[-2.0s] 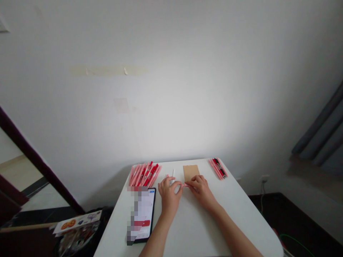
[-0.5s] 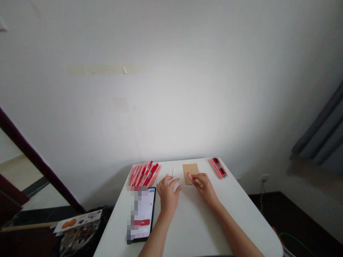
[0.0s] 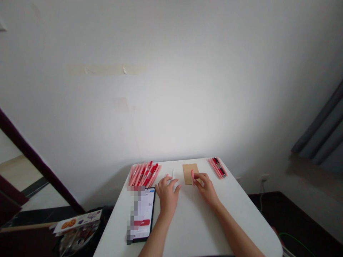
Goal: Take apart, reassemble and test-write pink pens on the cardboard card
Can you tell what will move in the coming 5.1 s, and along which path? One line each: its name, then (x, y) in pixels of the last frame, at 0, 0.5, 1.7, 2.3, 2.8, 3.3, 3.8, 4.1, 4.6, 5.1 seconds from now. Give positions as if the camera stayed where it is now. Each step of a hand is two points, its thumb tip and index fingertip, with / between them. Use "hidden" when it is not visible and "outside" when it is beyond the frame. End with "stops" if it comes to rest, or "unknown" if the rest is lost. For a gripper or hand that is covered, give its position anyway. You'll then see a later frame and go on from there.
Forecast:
pink pen upper barrel with clicker: (193, 176) (191, 178) (184, 179) stops
white ink refill: (173, 173) (173, 173) (173, 176) (174, 176) (175, 174) (181, 182) (183, 183) (186, 178) stops
left hand: (178, 186)/(178, 180) (175, 185)/(175, 181) (172, 186)/(172, 184) (171, 186)/(172, 184) (170, 181)/(171, 179) (174, 183)/(176, 184) (177, 182)/(177, 182) (171, 182)/(171, 178) (170, 182)/(169, 177) (170, 183)/(171, 181)
right hand: (195, 179)/(192, 176) (191, 180)/(190, 178) (186, 180)/(180, 180) (192, 179)/(190, 180) (193, 176)/(190, 174) (190, 180)/(186, 177) (190, 181)/(188, 182) (193, 178)/(191, 179) stops

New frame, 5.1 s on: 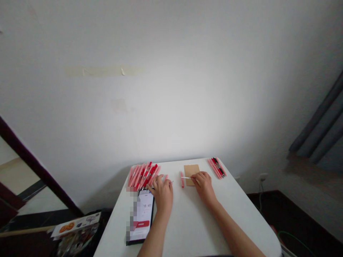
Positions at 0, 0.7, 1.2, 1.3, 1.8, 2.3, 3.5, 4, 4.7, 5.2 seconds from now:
pink pen lower barrel with tip: (166, 177) (166, 177) (166, 177) (166, 177) (166, 177) (166, 177) (166, 179) (169, 180) (175, 180) (176, 180)
right hand: (192, 178)/(190, 179) (191, 180)/(189, 181) (190, 180)/(188, 181) (190, 180)/(188, 181) (188, 183)/(186, 183) (188, 184)/(186, 183) (192, 181)/(189, 180) stops

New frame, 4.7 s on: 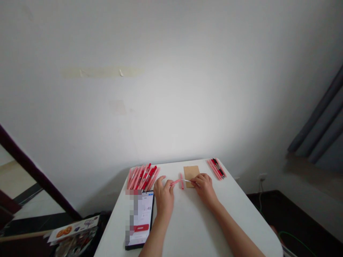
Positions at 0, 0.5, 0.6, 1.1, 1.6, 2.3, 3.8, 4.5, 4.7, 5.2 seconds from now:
white ink refill: (187, 181) (186, 181) (185, 181) (185, 184) (187, 184) (187, 183) (178, 175) stops
right hand: (192, 182)/(189, 182) (192, 183)/(189, 182) (192, 183)/(189, 182) (190, 184)/(187, 183) (190, 184)/(187, 178) (191, 182)/(188, 182) (189, 185)/(184, 184) (183, 186)/(179, 188) (183, 187)/(179, 190) (186, 184)/(182, 184)

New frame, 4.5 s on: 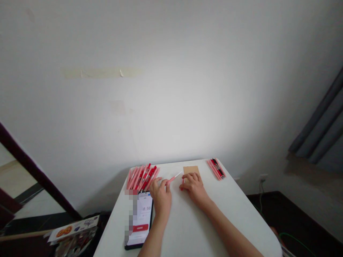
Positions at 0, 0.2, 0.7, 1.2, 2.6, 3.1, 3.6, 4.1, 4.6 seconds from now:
pink pen upper barrel with clicker: (182, 183) (182, 183) (186, 183) (191, 179) (185, 184) stops
pink pen lower barrel with tip: (171, 180) (171, 180) (172, 180) (173, 182) (177, 186) stops
left hand: (167, 182)/(168, 182) (167, 183)/(168, 182) (168, 182)/(168, 181) (169, 183)/(170, 181) (176, 186)/(178, 184) stops
right hand: (183, 187)/(179, 188) (183, 187)/(179, 190) (185, 184)/(182, 184) (192, 179)/(190, 179) (188, 184)/(184, 182) stops

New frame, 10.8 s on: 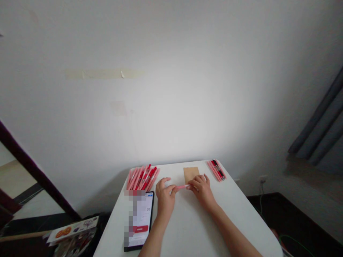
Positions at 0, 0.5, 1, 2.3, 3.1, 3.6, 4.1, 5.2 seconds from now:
pink pen upper barrel with clicker: (186, 186) (186, 186) (188, 185) (204, 179) (205, 178) (206, 178) (205, 179) (206, 175)
pink pen lower barrel with tip: (178, 188) (178, 188) (178, 185) (195, 188) (195, 189) (195, 188) (195, 188) (193, 178)
brown cardboard card: (191, 175) (191, 175) (191, 175) (191, 175) (191, 175) (191, 175) (191, 175) (189, 185)
left hand: (176, 187)/(177, 187) (175, 187)/(177, 188) (177, 186)/(176, 185) (184, 196)/(184, 190) (184, 197)/(184, 192) (184, 198)/(185, 188) (186, 200)/(187, 188) (181, 196)/(182, 187)
right hand: (188, 185)/(188, 186) (187, 186)/(187, 187) (188, 186)/(190, 182) (211, 170)/(207, 177) (210, 171)/(208, 180) (213, 170)/(208, 180) (211, 170)/(208, 179) (200, 175)/(201, 177)

